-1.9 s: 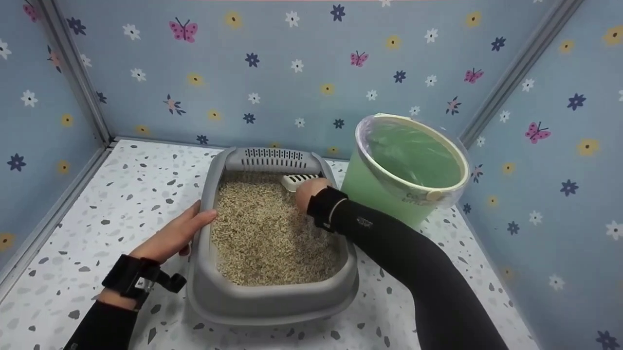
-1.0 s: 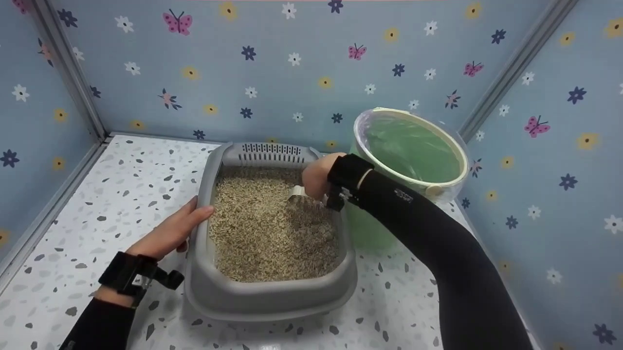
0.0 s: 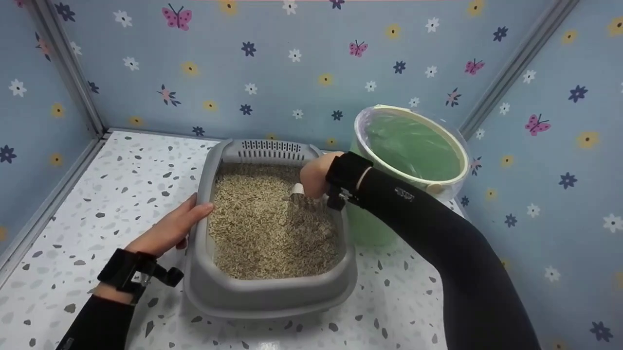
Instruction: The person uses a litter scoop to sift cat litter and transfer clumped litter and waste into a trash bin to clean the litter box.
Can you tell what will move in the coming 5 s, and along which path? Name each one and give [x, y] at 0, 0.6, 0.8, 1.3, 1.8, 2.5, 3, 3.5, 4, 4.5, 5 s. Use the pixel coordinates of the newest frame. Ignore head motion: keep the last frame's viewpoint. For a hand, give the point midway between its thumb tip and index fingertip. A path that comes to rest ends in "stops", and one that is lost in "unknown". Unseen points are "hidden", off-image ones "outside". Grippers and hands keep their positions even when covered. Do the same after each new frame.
white slotted litter scoop: [302, 193] [308, 208] [313, 228] [313, 219] [292, 205] [282, 171] [300, 182] [312, 194] [315, 196] [316, 195] [305, 194]
right hand: [316, 179] [322, 185] [320, 199] [310, 185] [295, 175] [296, 161] [310, 171] [315, 167] [317, 177] [317, 168] [293, 166]

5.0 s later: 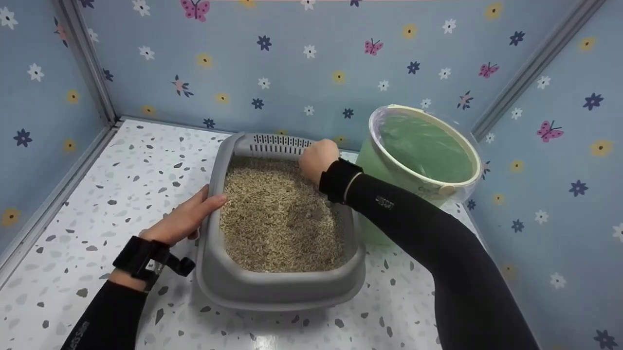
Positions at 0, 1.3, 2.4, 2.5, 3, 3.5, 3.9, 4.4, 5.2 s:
white slotted litter scoop: [315, 191] hidden [319, 204] [324, 207] [308, 228] [278, 206] [277, 202] [254, 211] [296, 188]
right hand: [305, 162] [293, 160] [318, 166] [324, 168] [305, 186] [276, 170] [278, 168] [264, 180] [306, 162]

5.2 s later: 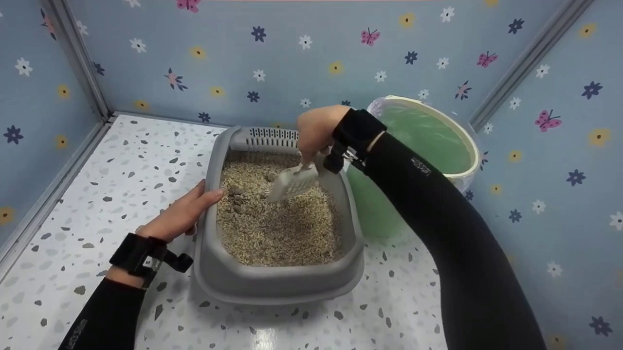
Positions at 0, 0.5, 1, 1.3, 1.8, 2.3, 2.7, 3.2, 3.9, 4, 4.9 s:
white slotted litter scoop: [294, 182] [331, 198] [314, 196] [283, 195] hidden hidden hidden [290, 174] [260, 173] [254, 174] [286, 184]
right hand: [303, 155] [321, 155] [288, 153] [266, 152] [275, 134] [276, 147] [280, 142] [283, 146] [249, 151] [246, 151] [295, 154]

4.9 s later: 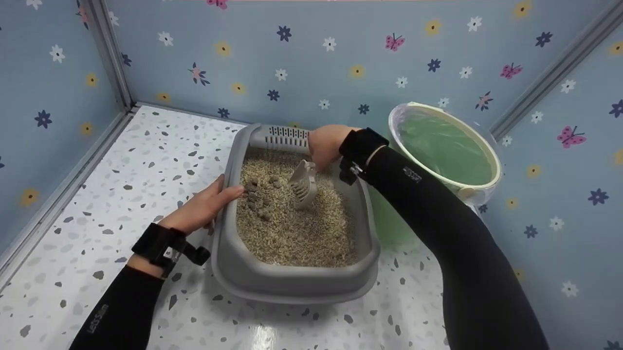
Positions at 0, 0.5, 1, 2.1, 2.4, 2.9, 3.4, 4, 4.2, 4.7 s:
white slotted litter scoop: [304, 184] [298, 188] [297, 180] [257, 242] [254, 233] [249, 205] [258, 185] [265, 168] [266, 169] [261, 185]
right hand: [314, 155] [311, 170] [313, 156] [284, 235] [277, 234] [265, 219] [280, 197] [286, 166] [286, 169] [281, 181]

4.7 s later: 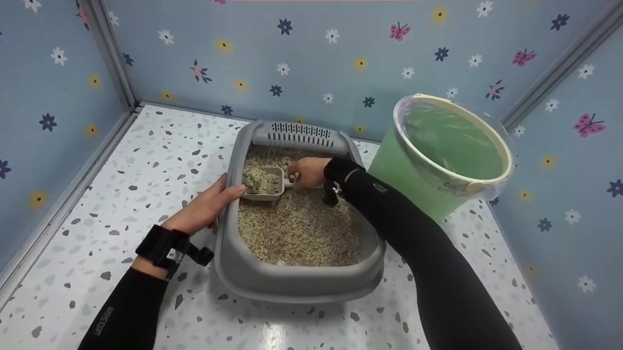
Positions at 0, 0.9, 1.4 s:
white slotted litter scoop: [265, 183] [287, 166] [305, 150]
right hand: [285, 178] [313, 177] [325, 172]

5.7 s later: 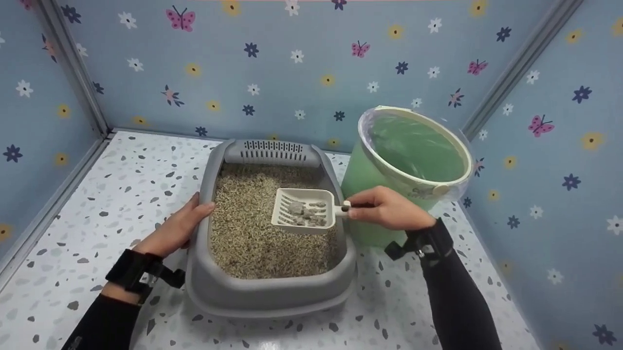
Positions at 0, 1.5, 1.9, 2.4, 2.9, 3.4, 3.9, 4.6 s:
white slotted litter scoop: [307, 210] [323, 179] [368, 144] [423, 130] [423, 144] [417, 146] [378, 132] [273, 184]
right hand: [334, 210] [362, 191] [404, 165] [442, 150] [442, 156] [444, 156] [408, 150] [291, 196]

